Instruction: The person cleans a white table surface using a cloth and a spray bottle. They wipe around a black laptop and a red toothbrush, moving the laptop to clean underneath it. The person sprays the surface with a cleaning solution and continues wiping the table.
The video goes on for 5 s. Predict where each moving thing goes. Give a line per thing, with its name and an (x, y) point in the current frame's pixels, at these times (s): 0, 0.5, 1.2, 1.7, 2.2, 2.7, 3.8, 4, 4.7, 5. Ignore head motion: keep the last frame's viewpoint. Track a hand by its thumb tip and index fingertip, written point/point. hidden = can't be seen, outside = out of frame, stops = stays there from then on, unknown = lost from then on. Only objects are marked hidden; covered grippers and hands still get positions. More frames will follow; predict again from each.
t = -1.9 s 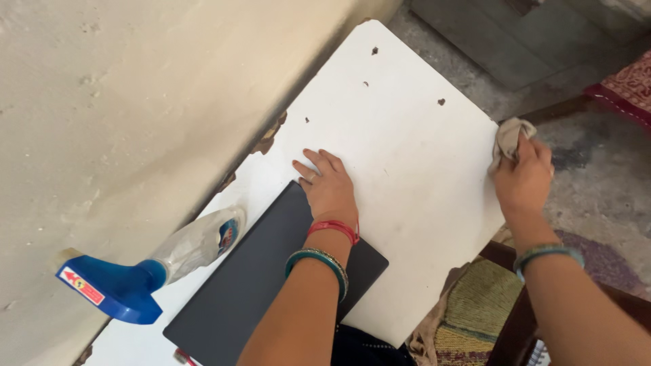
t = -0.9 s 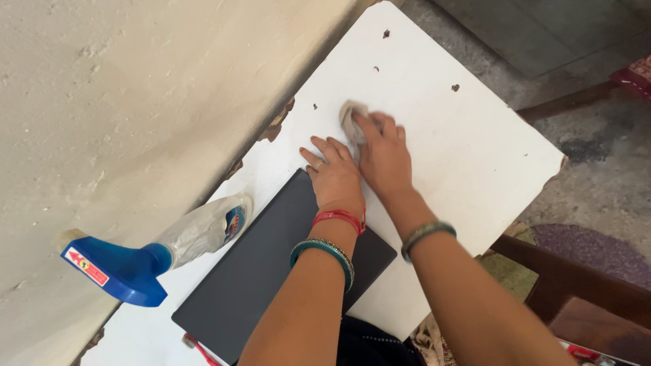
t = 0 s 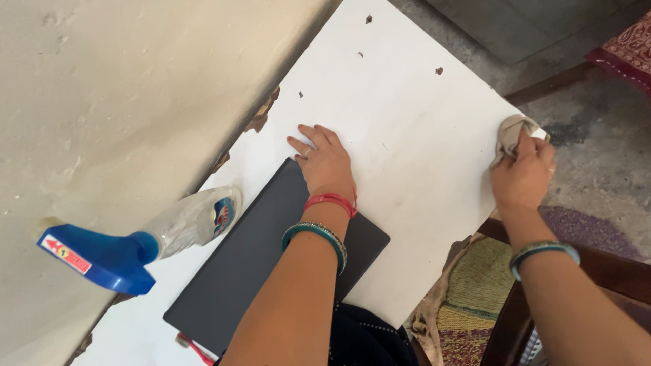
beige cleaning cloth: (513, 134) (464, 148) (395, 231) (305, 345) (375, 268) outside (371, 281) (349, 295) stops
clear spray bottle with blue nozzle: (165, 236) (165, 236) (165, 236) (165, 236) (165, 236) (165, 236) (165, 236) (165, 236) (165, 236) (173, 221)
red toothbrush: (201, 355) (201, 355) (201, 355) (201, 355) (201, 355) (201, 355) outside (241, 335) (275, 295) (275, 295)
left hand: (336, 177)/(313, 128) (350, 190)/(314, 124) (334, 274)/(306, 237) outside/(267, 356) outside outside outside outside (235, 294)/(173, 281) (209, 236)/(156, 211)
right hand: (507, 158)/(522, 133) (465, 176)/(471, 148) (399, 261)/(401, 230) outside/(305, 346) (381, 291)/(375, 265) outside (373, 306)/(379, 272) (345, 307)/(359, 275) stops

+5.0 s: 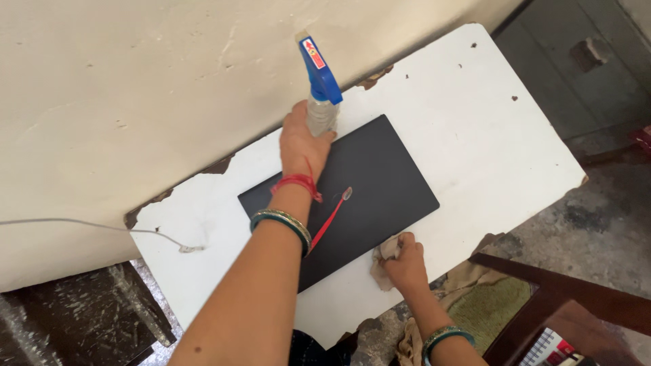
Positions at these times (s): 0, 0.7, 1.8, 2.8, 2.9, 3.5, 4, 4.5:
beige cleaning cloth: (386, 258) (389, 253) (320, 322) (320, 323) (321, 325) (323, 320) (318, 312) (318, 316)
clear spray bottle with blue nozzle: (321, 110) (267, 162) outside outside outside outside outside outside
left hand: (334, 133)/(311, 101) (307, 173)/(294, 156) outside outside outside outside outside/(243, 365) outside/(266, 356)
right hand: (381, 259)/(396, 238) (386, 255)/(400, 234) (320, 335)/(327, 311) (321, 341)/(327, 313) (320, 338)/(327, 313) (319, 330)/(325, 304) (311, 332)/(324, 301) (305, 333)/(321, 308)

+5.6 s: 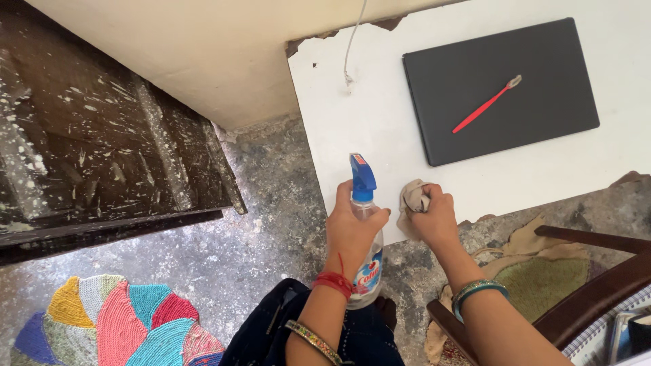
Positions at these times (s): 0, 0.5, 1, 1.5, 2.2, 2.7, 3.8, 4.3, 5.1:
beige cleaning cloth: (413, 199) (415, 198) (417, 189) (418, 178) (414, 175) (398, 170) (340, 151) (361, 201) (339, 47)
clear spray bottle with blue nozzle: (364, 227) (378, 220) (471, 177) (545, 188) (566, 167) stops
left hand: (386, 212)/(363, 185) (399, 215)/(372, 181) (516, 166)/(502, 114) (604, 187)/(607, 159) (564, 159)/(550, 129) (356, 198)/(334, 170) (342, 199)/(326, 170) (330, 176)/(317, 140) (334, 162)/(311, 128)
right hand: (409, 209)/(423, 190) (411, 206)/(423, 191) (402, 196)/(410, 182) (416, 191)/(426, 171) (408, 182)/(420, 162) (401, 181)/(410, 154) (359, 170)/(344, 148) (383, 220)/(363, 198) (349, 68)/(342, 41)

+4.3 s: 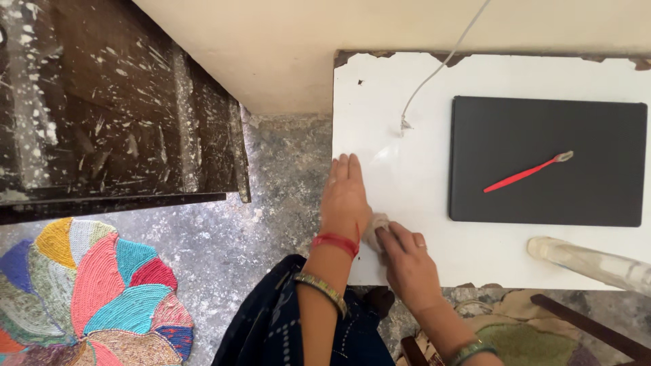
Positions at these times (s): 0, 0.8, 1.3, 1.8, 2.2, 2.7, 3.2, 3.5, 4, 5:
beige cleaning cloth: (377, 230) (401, 65) (350, 113) (397, 47) (394, 107) (389, 105) (429, 88) (432, 51) (422, 186) (362, 133)
left hand: (353, 194)/(350, 155) (360, 181)/(349, 141) (362, 190)/(349, 144) (360, 183)/(348, 143) (361, 185)/(350, 140) (359, 181)/(350, 140) (361, 190)/(350, 144) (362, 185)/(352, 143) (360, 183)/(352, 144) (348, 166)/(345, 132)
right hand: (394, 255)/(380, 227) (405, 89)/(406, 59) (371, 136)/(354, 113) (404, 67)/(398, 43) (415, 128)/(400, 105) (400, 130)/(397, 102) (427, 107)/(433, 85) (428, 78)/(433, 46) (419, 205)/(429, 183) (366, 158)/(366, 133)

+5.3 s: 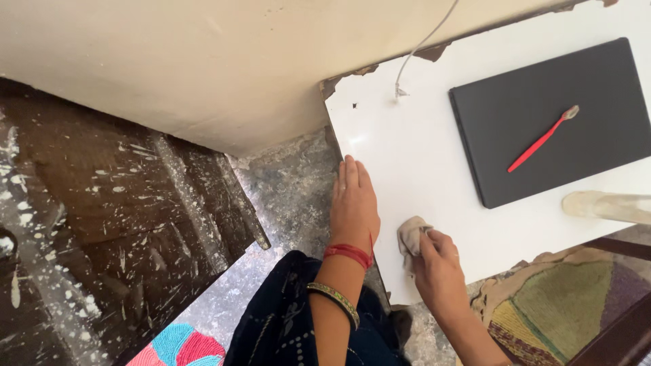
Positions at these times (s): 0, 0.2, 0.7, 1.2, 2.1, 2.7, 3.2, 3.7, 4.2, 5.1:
beige cleaning cloth: (412, 237) (388, 171) (409, 158) (435, 195) (429, 173) (412, 52) (344, 94) (415, 167) (392, 263) (416, 288)
left hand: (360, 196)/(355, 161) (364, 187)/(355, 158) (362, 182)/(355, 152) (357, 160)/(349, 126) (362, 155)/(354, 123) (365, 162)/(354, 129) (374, 178)/(346, 134) (386, 216)/(366, 168) (363, 213)/(365, 179) (368, 232)/(365, 195)
right hand: (418, 255)/(417, 231) (398, 191)/(393, 170) (414, 175)/(412, 159) (436, 206)/(442, 190) (431, 190)/(439, 166) (409, 69)/(416, 52) (359, 124)/(348, 92) (427, 190)/(421, 164) (398, 288)/(397, 265) (421, 308)/(422, 290)

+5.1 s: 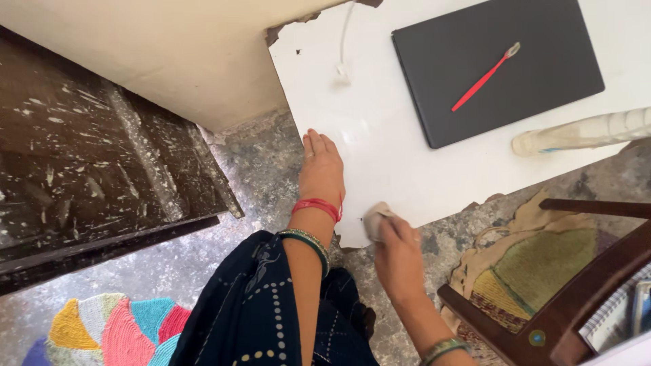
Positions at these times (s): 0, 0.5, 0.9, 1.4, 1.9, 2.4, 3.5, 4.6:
beige cleaning cloth: (376, 221) (376, 126) (419, 202) (400, 116) (367, 36) (296, 34) (367, 94) (284, 22)
left hand: (327, 174)/(320, 137) (328, 172)/(320, 137) (323, 171)/(317, 136) (333, 160)/(321, 125) (334, 146)/(321, 118) (344, 162)/(329, 132) (307, 100)/(291, 69) (308, 94)/(292, 71)
right hand: (382, 240)/(382, 221) (384, 146)/(380, 125) (416, 217)/(423, 203) (401, 138)/(407, 115) (367, 60)/(370, 36) (313, 57)/(299, 36) (382, 121)/(369, 92) (301, 43)/(292, 28)

